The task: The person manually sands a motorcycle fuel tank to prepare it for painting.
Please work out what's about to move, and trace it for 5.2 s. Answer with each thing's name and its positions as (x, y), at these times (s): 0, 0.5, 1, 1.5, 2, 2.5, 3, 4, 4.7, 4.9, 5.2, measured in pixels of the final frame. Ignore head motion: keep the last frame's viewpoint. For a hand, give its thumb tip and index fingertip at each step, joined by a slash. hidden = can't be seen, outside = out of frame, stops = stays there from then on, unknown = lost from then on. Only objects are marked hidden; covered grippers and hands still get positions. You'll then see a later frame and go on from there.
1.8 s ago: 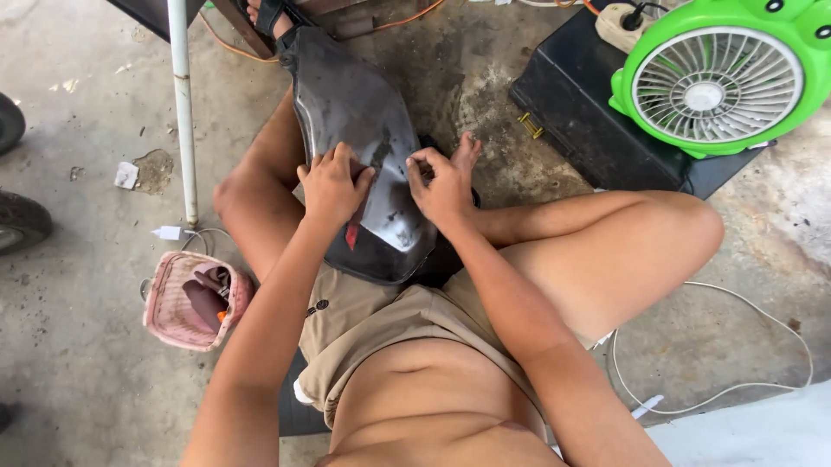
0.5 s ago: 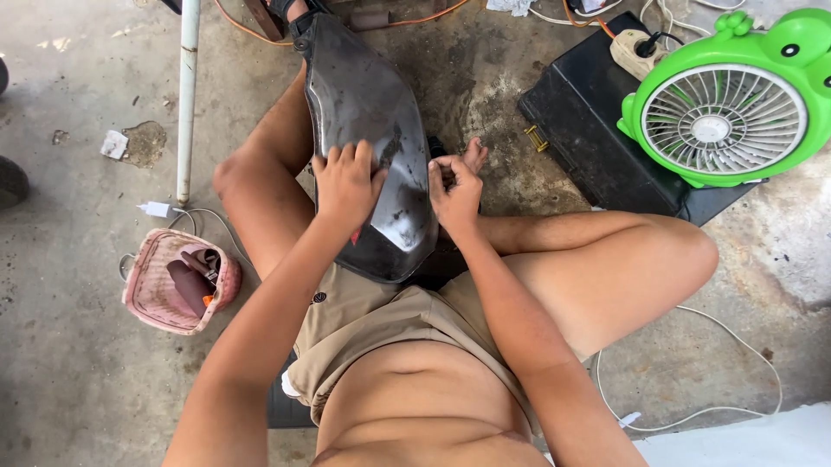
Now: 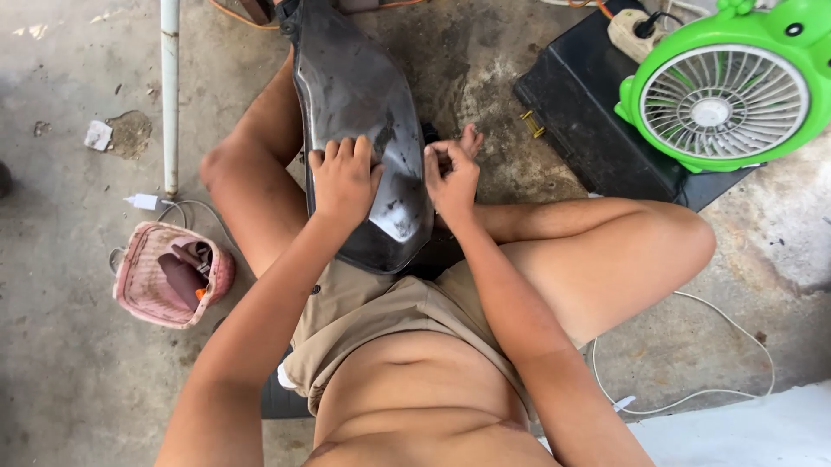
dark gray motorcycle fuel tank: (365, 134) (364, 132) (358, 148) (364, 145) (364, 145) (364, 145) (376, 143) (360, 144) (384, 145) stops
reddish-brown sandpaper piece: (441, 162) (438, 162) (436, 175) (393, 177) (420, 191) (446, 184) (456, 123) (433, 172) (424, 154) stops
left hand: (383, 169)/(366, 162) (380, 171)/(364, 164) (394, 155)/(377, 154) (370, 176)/(354, 152) (396, 215)/(399, 229) (441, 222)/(442, 227) (327, 147)/(332, 150) (412, 189)/(415, 171) (339, 150)/(337, 140) (344, 151)/(343, 143) (344, 149)/(347, 141)
right hand: (433, 139)/(426, 142) (432, 145)/(425, 149) (425, 161)/(420, 166) (408, 188)/(410, 182) (431, 194)/(430, 159) (450, 168)/(449, 159) (467, 108)/(468, 95) (446, 174)/(452, 154) (430, 169)/(411, 155) (418, 163)/(405, 148) (412, 170)/(413, 167)

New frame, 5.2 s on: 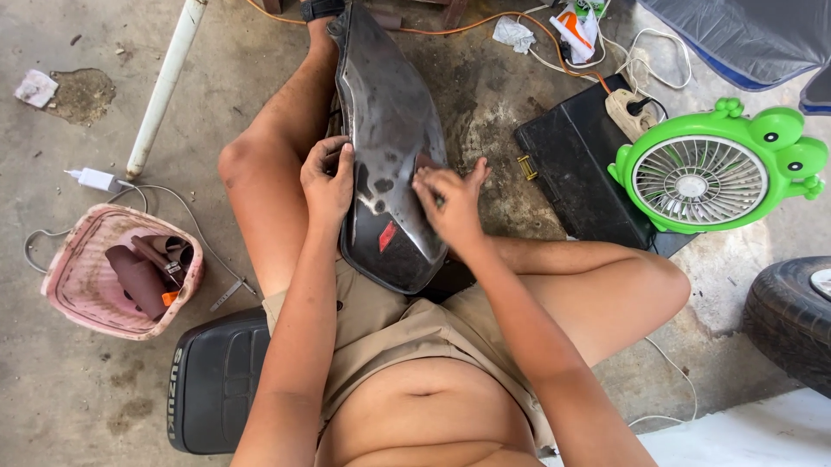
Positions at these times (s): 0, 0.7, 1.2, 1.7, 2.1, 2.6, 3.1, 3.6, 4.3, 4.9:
reddish-brown sandpaper piece: (427, 173) (422, 152) (417, 157) (413, 183) (417, 165) (415, 175) (410, 181) (413, 174) (418, 153) (415, 170)
left hand: (347, 150)/(349, 143) (385, 152)/(383, 144) (380, 151)/(381, 146) stops
right hand: (416, 185)/(415, 183) (415, 148)/(411, 155) (407, 161)/(406, 169) (397, 192)/(399, 202) (407, 174)/(407, 179) (401, 183)/(397, 191) (396, 193)/(391, 199) (403, 183)/(399, 188) (402, 166)/(406, 180) (404, 186)/(401, 188)

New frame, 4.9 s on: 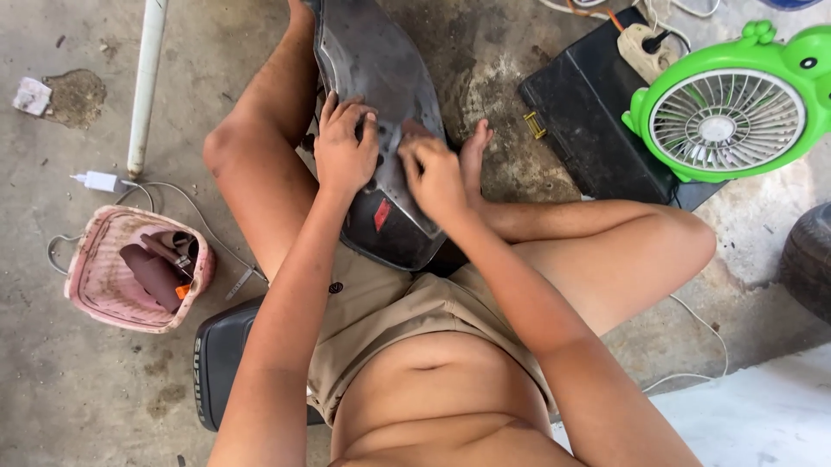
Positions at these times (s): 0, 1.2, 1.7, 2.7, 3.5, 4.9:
reddish-brown sandpaper piece: (414, 134) (407, 148) (405, 153) (472, 114) (394, 161) hidden
left hand: (370, 118)/(375, 118) (364, 117)/(371, 116) (358, 112)/(366, 110) (337, 100)/(353, 99) (329, 88)/(354, 92) (376, 82)/(336, 63)
right hand: (403, 152)/(402, 155) (391, 168)/(388, 173) (388, 176)/(382, 173) (471, 128)/(470, 95) (365, 212)/(372, 148) (377, 90)/(389, 85)

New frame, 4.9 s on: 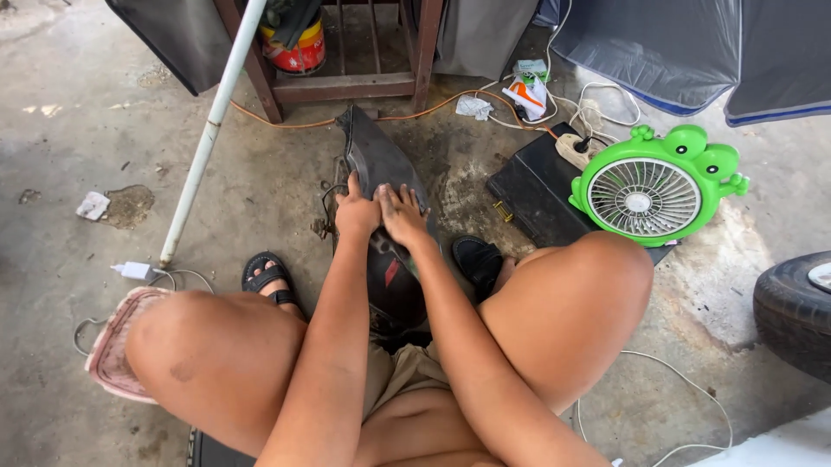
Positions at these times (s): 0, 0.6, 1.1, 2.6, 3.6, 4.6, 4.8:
left hand: (379, 185)/(350, 174) (356, 188)/(334, 171) (367, 185)/(347, 167) (375, 184)/(354, 165) (376, 178)/(359, 159) stops
right hand: (378, 183)/(388, 185) (367, 189)/(383, 184) (383, 209)/(399, 198) (404, 178)/(417, 189) (400, 179)/(422, 192) (384, 181)/(411, 186) (365, 192)/(383, 185)

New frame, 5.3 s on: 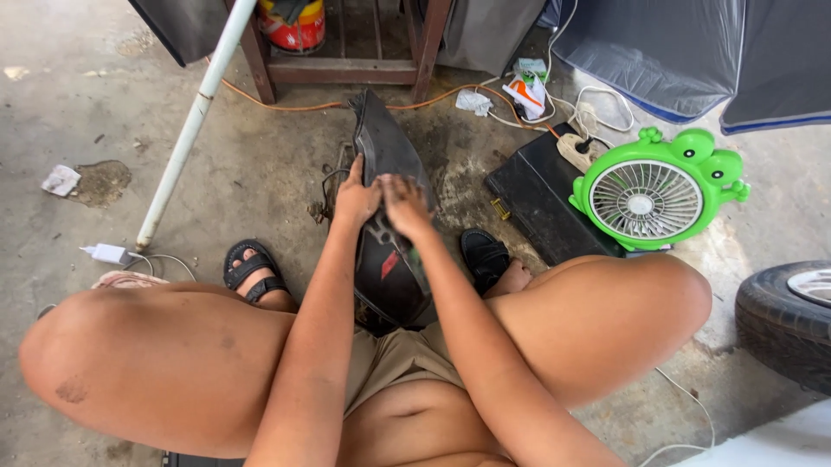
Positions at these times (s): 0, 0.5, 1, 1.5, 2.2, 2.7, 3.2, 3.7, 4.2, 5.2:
dark gray motorcycle fuel tank: (393, 208) (390, 211) (396, 207) (396, 200) (440, 212) (312, 176) (394, 209) stops
left hand: (378, 176)/(359, 157) (378, 179)/(358, 160) (382, 172)/(363, 155) (381, 166)/(361, 148) (422, 174)/(404, 162) (298, 150)/(268, 118) (379, 177)/(359, 159) (384, 178)/(364, 157) stops
right hand: (381, 171)/(394, 174) (394, 175)/(401, 179) (417, 179)/(430, 192) (411, 176)/(426, 185) (423, 196)/(443, 186) (306, 160)/(334, 157) (382, 181)/(400, 179) (406, 169)/(423, 181) (401, 176)/(423, 190) (375, 184)/(400, 188)

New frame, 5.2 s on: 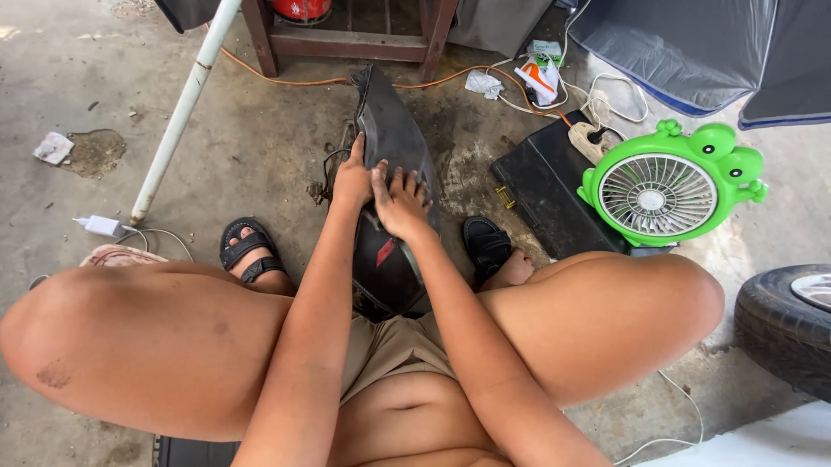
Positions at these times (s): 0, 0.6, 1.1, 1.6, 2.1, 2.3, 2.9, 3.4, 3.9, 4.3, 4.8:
left hand: (383, 163)/(359, 136) (385, 160)/(365, 136) (387, 158)/(367, 135) (389, 159)/(369, 135) (386, 160)/(363, 135) (387, 161)/(364, 135) (388, 161)/(364, 135) (383, 162)/(360, 136) (380, 159)/(358, 136) (380, 161)/(357, 137) (371, 159)/(333, 136)
right hand: (373, 166)/(399, 170) (407, 151)/(415, 163) (422, 162)/(431, 171) (421, 159)/(436, 176) (392, 154)/(411, 163) (387, 162)/(404, 154) (402, 154)/(420, 167) (392, 152)/(413, 164) (381, 156)/(397, 164) (382, 160)/(399, 166) (375, 158)/(392, 162)

